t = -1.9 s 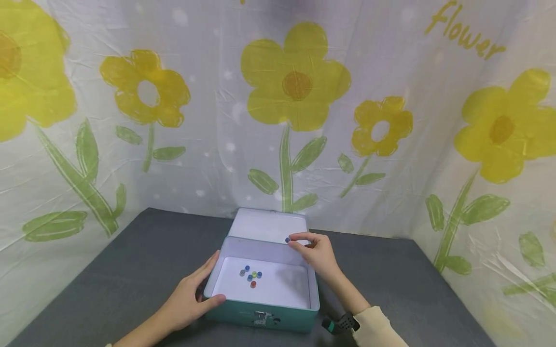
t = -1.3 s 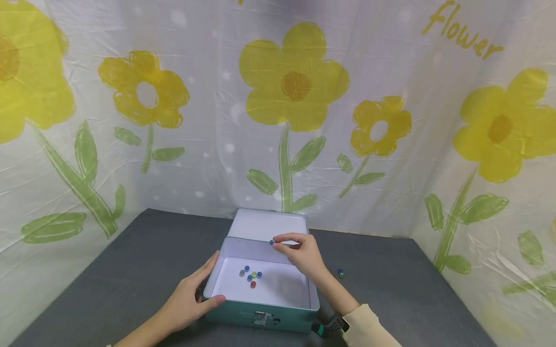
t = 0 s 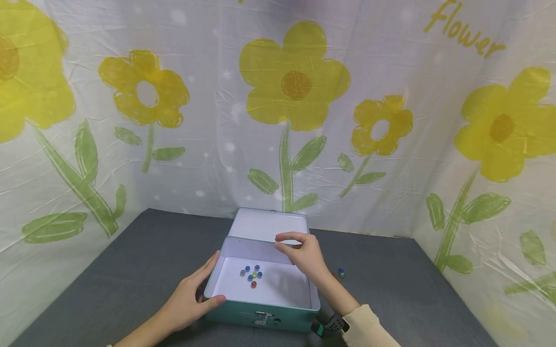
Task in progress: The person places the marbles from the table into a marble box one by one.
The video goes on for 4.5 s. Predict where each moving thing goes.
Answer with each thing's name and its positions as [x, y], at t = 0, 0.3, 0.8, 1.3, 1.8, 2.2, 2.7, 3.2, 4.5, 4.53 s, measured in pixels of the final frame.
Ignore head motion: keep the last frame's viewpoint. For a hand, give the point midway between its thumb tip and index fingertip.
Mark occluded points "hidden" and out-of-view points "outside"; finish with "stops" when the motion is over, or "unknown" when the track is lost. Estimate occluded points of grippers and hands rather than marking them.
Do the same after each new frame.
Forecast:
dark blue glass marble: [341, 271] [341, 271] [341, 271] [341, 271] [341, 271] [341, 271] [341, 271] [340, 271] [335, 257] [334, 256]
right hand: [271, 241] [284, 241] [313, 242] [335, 251] [345, 264] [342, 268] [338, 270] [336, 271] [330, 257] [329, 256]

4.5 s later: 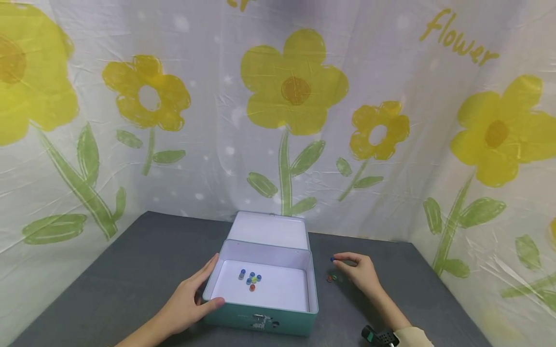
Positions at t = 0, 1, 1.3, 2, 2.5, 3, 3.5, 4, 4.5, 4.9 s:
dark blue glass marble: [332, 259] [295, 240] [284, 240] [260, 244] [260, 254] [258, 261] [304, 272] stops
right hand: [328, 260] [293, 241] [281, 241] [258, 244] [256, 254] [256, 257] [261, 249] [277, 252] [308, 256] [332, 259]

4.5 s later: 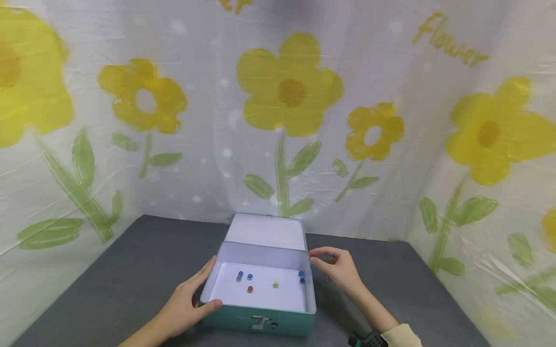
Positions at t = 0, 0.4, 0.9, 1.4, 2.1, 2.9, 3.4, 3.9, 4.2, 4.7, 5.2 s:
green glass marble: [332, 278] [332, 278] [332, 278] [332, 278] [331, 277] [335, 260] [327, 255] [309, 246] [296, 242] [276, 243] [262, 250]
right hand: [305, 256] [329, 260] [333, 269] [329, 277] [326, 276] [330, 260] [322, 255] [305, 247] [292, 243] [272, 243] [258, 251]

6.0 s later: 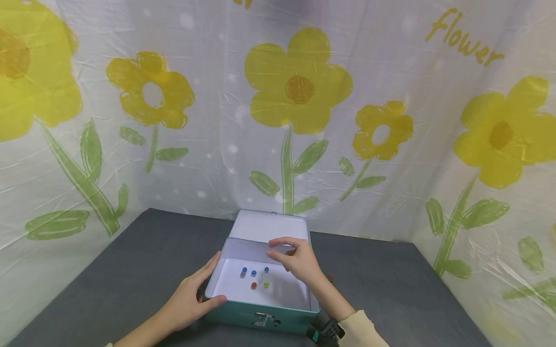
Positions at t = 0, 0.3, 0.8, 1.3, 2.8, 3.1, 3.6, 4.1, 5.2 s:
red glass marble: [331, 278] [331, 278] [331, 278] [331, 278] [331, 278] [330, 278] [331, 274] [338, 257] [303, 244]
right hand: [263, 249] [264, 248] [272, 249] [294, 253] [326, 276] [324, 277] [326, 272] [332, 258] [297, 244]

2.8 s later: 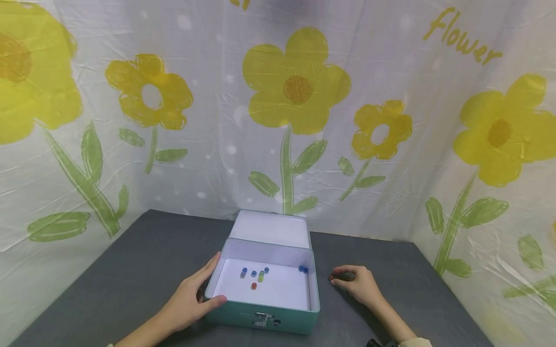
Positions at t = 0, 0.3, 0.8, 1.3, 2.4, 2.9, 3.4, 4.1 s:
red glass marble: [331, 278] [330, 278] [331, 274] [338, 257] [302, 244] [283, 244] [269, 244] [266, 250]
right hand: [326, 276] [324, 276] [326, 272] [332, 257] [297, 244] [278, 243] [265, 245] [262, 250]

